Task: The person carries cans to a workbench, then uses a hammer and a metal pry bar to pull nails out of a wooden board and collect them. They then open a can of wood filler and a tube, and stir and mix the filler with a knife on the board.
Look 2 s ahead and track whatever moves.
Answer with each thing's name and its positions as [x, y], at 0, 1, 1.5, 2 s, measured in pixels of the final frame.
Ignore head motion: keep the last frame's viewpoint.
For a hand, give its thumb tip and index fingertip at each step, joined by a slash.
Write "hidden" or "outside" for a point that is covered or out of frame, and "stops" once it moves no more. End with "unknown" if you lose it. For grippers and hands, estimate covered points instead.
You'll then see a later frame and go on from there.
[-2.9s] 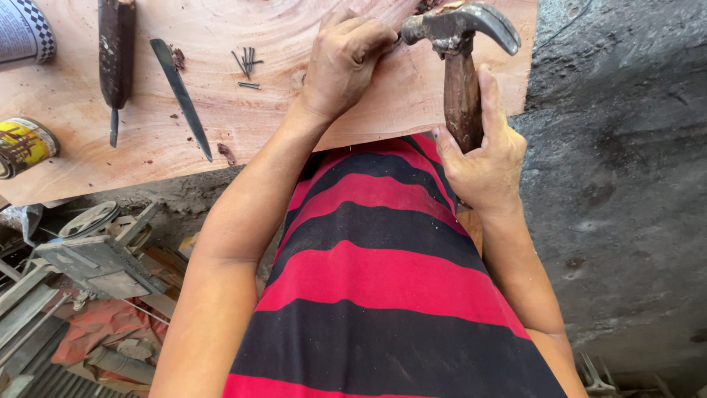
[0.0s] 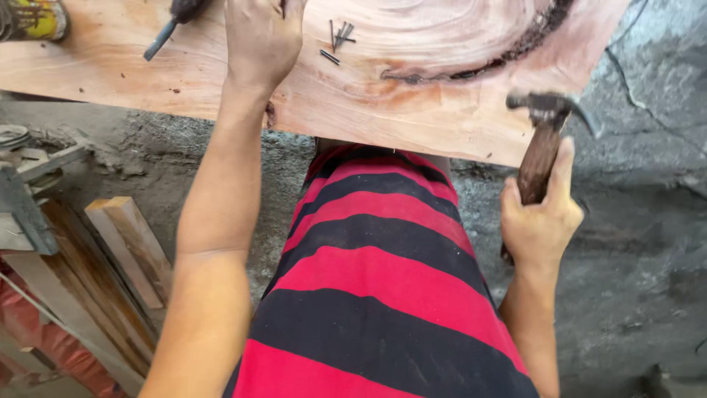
claw hammer with wooden handle: [541, 149] [551, 144] [579, 61] [562, 66]
short thin metal punch: hidden [443, 80] [474, 62] [469, 69]
right hand: [508, 179]/[568, 143] [532, 178]/[580, 130] [586, 113]/[611, 46] [578, 108]/[590, 45]

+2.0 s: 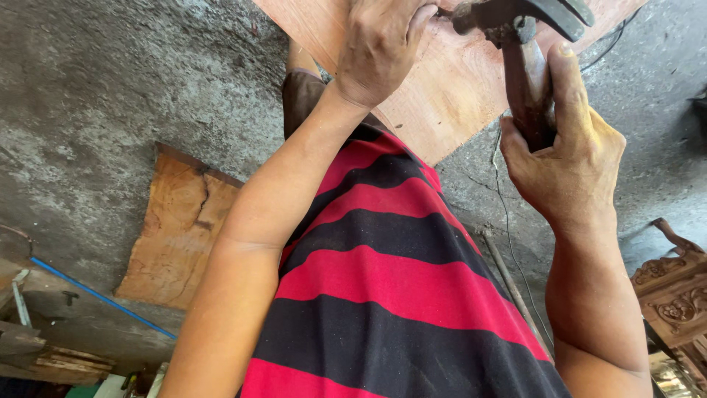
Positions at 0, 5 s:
claw hammer with wooden handle: [526, 64] [510, 86]
right hand: [507, 119]/[566, 53] [514, 123]/[545, 44]

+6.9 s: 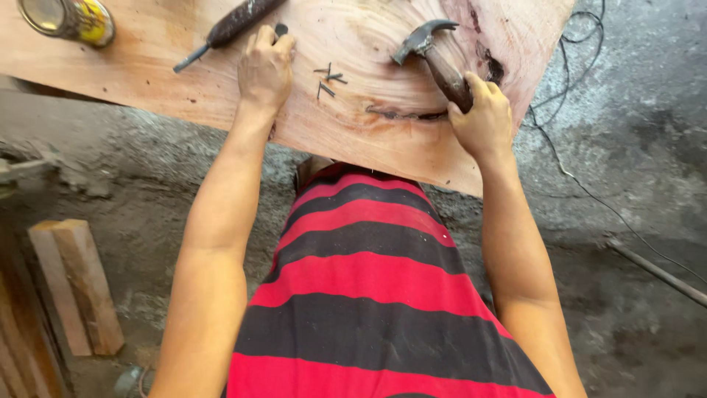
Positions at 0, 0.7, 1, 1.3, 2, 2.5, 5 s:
claw hammer with wooden handle: [440, 64] [442, 84] stops
bunch of small dark nails: [328, 81] [300, 68] [287, 61] [273, 55] [278, 91] [248, 137] hidden
left hand: [292, 35]/[295, 30] [317, 100]/[330, 96] [328, 99]/[328, 93] [285, 56]/[293, 52] [307, 92]/[309, 99] [247, 97]/[263, 111] unknown
right hand: [449, 103]/[467, 68] [436, 227]/[436, 215] [407, 193]/[435, 171] [407, 192]/[428, 171] [304, 73]/[304, 63] [310, 79]/[310, 49] unknown

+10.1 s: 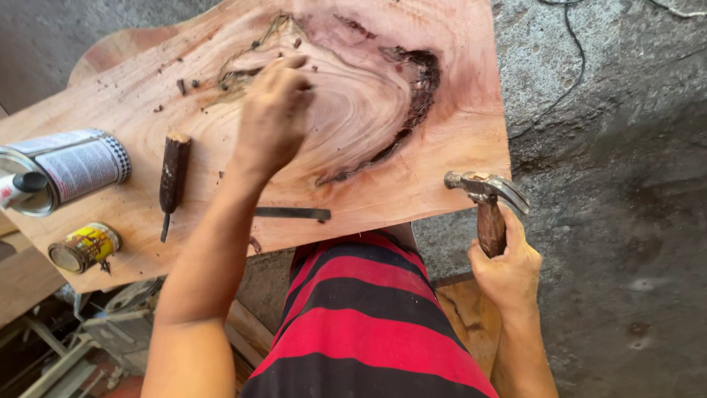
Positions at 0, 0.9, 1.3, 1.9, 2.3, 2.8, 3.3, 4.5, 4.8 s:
claw hammer with wooden handle: [489, 216] [282, 97] [328, 146] stops
flat steel knife blade: [289, 212] [289, 212] [288, 195] [370, 229] [350, 219] [345, 225] [323, 227] [304, 251] [296, 273]
large white can of wood filler: [66, 170] [66, 170] [66, 170] [66, 170] [66, 170] [66, 170] [66, 170] [227, 233] [234, 231]
round metal can lid: [24, 185] [24, 185] [24, 185] [24, 185] [24, 185] [24, 185] [24, 185] [219, 236] [227, 236]
white tube with black cap: [20, 187] [20, 187] [20, 187] [20, 187] [20, 187] [28, 170] [72, 167] [49, 212] [49, 212]
left hand: [311, 91]/[306, 90] [101, 249]/[76, 249] [212, 247]/[198, 230] [289, 222]/[281, 164] [290, 212]/[268, 163] [51, 189]/[16, 175] [87, 182]/[76, 173] [238, 265]/[232, 210] [242, 258]/[234, 201]
right hand: [478, 239]/[505, 202] [337, 129]/[315, 95] [315, 202]/[311, 184] [385, 245]/[387, 238] [365, 234]/[371, 228] [363, 236]/[365, 231] [334, 247]/[339, 237] [272, 231]/[283, 226] [264, 242]/[273, 238]

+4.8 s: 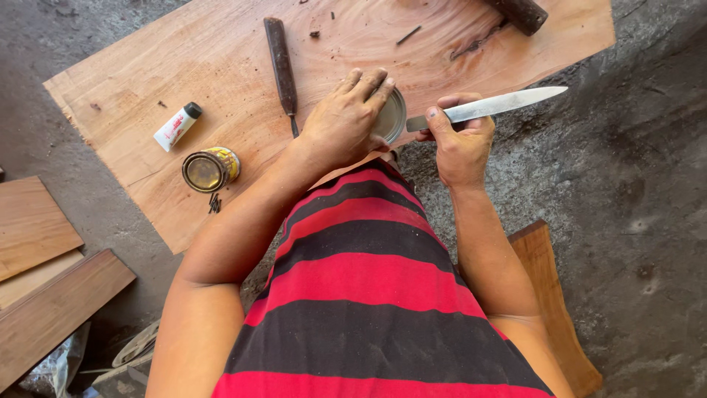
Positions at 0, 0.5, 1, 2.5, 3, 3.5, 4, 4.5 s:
flat steel knife blade: [488, 107] [445, 111] [487, 107] [459, 90] [429, 130] [428, 138] [433, 153] [412, 152]
large white can of wood filler: [378, 122] [376, 123] [366, 125] [367, 113] [364, 106] [387, 120] [395, 124] [383, 123]
round metal can lid: [386, 114] [382, 119] [374, 121] [373, 109] [334, 45] [337, 54] stops
left hand: [385, 153]/[388, 79] [371, 165]/[403, 93] [355, 158]/[389, 105] [355, 152]/[395, 97] outside/[341, 14] [386, 160]/[374, 83] [395, 177]/[409, 104] [396, 169]/[379, 92]
right hand: [429, 107]/[439, 100] [430, 107]/[419, 108] [443, 125]/[450, 116] [419, 115]/[420, 105] [455, 155]/[450, 141] [455, 147]/[456, 141] [453, 158]/[461, 165] [435, 162]/[431, 161]

